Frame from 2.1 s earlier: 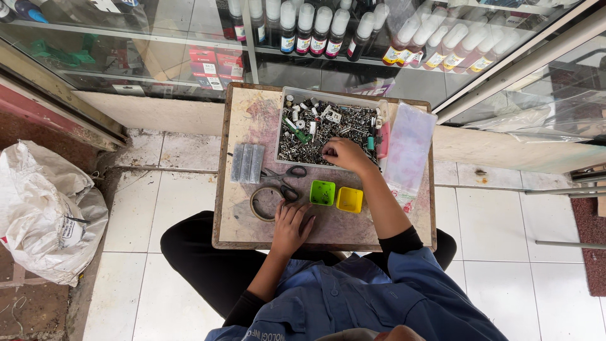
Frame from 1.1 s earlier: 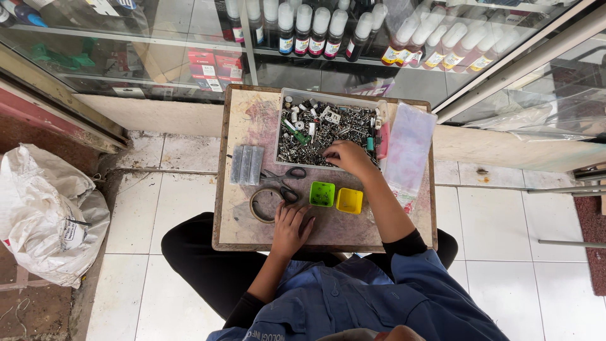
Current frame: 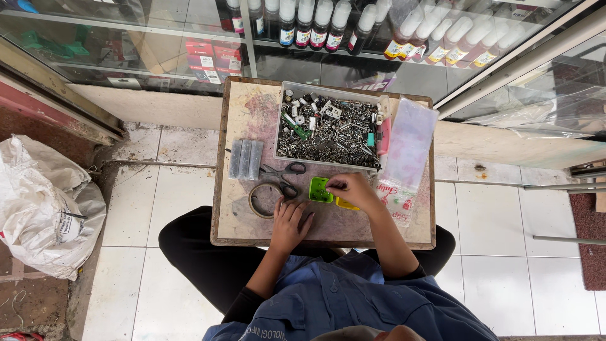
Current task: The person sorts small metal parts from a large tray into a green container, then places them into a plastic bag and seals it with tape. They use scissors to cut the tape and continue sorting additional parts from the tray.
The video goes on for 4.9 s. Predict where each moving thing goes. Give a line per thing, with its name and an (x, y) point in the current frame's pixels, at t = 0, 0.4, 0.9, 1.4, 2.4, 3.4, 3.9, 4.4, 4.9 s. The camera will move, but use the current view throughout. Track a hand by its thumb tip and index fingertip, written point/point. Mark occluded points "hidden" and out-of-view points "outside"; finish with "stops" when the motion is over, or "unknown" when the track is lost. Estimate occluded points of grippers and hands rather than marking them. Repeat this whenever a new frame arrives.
small bunch of metal screws: hidden hidden hidden hidden hidden hidden (321, 179) (314, 205) (299, 209)
left hand: (312, 214)/(309, 201) (312, 214)/(310, 201) (312, 214)/(311, 201) (313, 214)/(311, 201) (313, 214)/(311, 201) (313, 215)/(310, 204) (312, 162)/(326, 155) (292, 186)/(319, 170) (283, 191)/(307, 174)
right hand: (327, 190)/(326, 186) (343, 161)/(339, 158) (332, 157)/(329, 153) (325, 197)/(322, 193) (326, 160)/(324, 152) (320, 159)/(319, 156) (323, 183)/(318, 172) (321, 204)/(320, 197) (331, 196)/(326, 188)

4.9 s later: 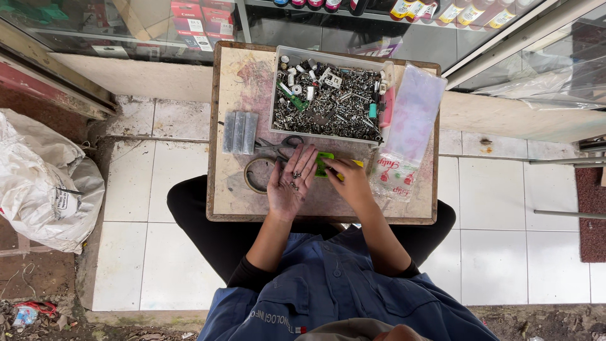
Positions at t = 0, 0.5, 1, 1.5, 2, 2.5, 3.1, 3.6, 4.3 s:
left hand: (277, 163)/(302, 145) (279, 159)/(318, 154) (277, 164)/(311, 152) (272, 160)/(296, 143) (276, 159)/(300, 141) (273, 157)/(297, 139) (287, 84)/(304, 86) (282, 98)/(298, 79) (273, 120)/(298, 102)
right hand: (328, 169)/(323, 160) (311, 182)/(311, 180) (312, 177)/(315, 172) (300, 184)/(299, 170) (300, 181)/(301, 177) (302, 180)/(301, 175) (363, 119)/(359, 108) (335, 135)/(330, 128) (330, 132)/(325, 126)

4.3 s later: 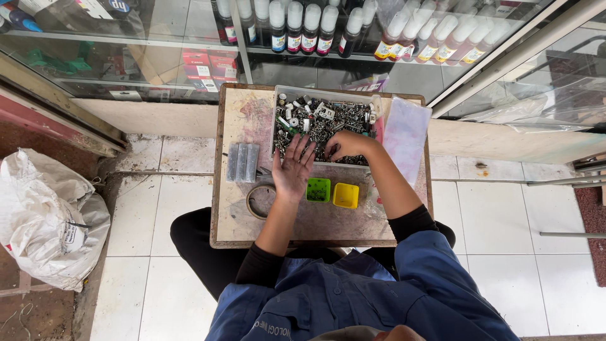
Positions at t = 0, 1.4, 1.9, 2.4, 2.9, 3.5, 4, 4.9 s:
handful of small metal parts: hidden (305, 208) (307, 209) (303, 207) (301, 208) (302, 209) (290, 205) (290, 205)
left hand: (275, 150)/(298, 134) (298, 192)/(313, 175) (299, 188)/(313, 178) (298, 191)/(312, 173) (294, 191)/(307, 174) (298, 192)/(312, 176) (279, 191)/(291, 171) (281, 190)/(293, 170)
right hand: (328, 160)/(324, 154) (313, 205)/(314, 201) (316, 207)/(320, 200) (312, 202)/(308, 198) (307, 204)/(305, 200) (308, 202)/(305, 196) (315, 187)/(312, 183) (303, 205)/(302, 201)

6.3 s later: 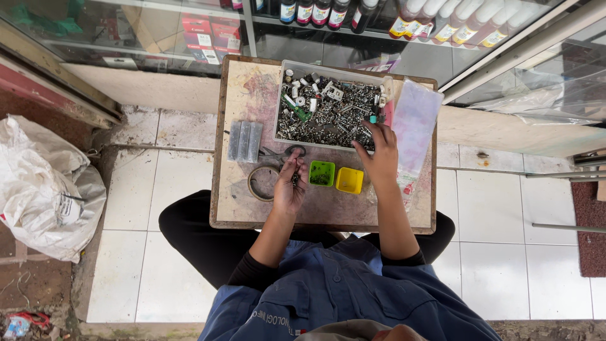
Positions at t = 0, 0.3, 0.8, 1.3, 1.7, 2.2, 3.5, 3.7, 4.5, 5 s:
handful of small metal parts: (294, 178) (301, 176) (307, 178) (310, 181) (307, 182) (292, 172) (309, 172) (309, 172) (306, 174) (302, 172)
left hand: (295, 162)/(298, 151) (289, 158)/(308, 144) (310, 166)/(316, 145) (308, 164)/(323, 151) (305, 166)/(319, 153) (290, 156)/(300, 157) (298, 159)/(313, 150) (297, 159)/(313, 148) (288, 162)/(310, 147) (281, 162)/(303, 145)
right hand: (353, 140)/(363, 125) (314, 175)/(310, 172) (314, 175)/(313, 167) (320, 172)/(319, 165) (319, 171)/(319, 165) (324, 167)/(324, 163) (313, 179)/(314, 176) (310, 182)/(310, 179) (312, 181)/(314, 179) (324, 177)/(325, 171)

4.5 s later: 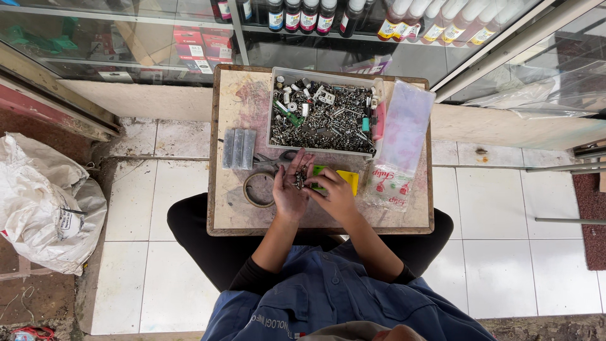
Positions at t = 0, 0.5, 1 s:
right hand: (305, 185)/(306, 183) (317, 180)/(318, 175) (345, 157)/(325, 153)

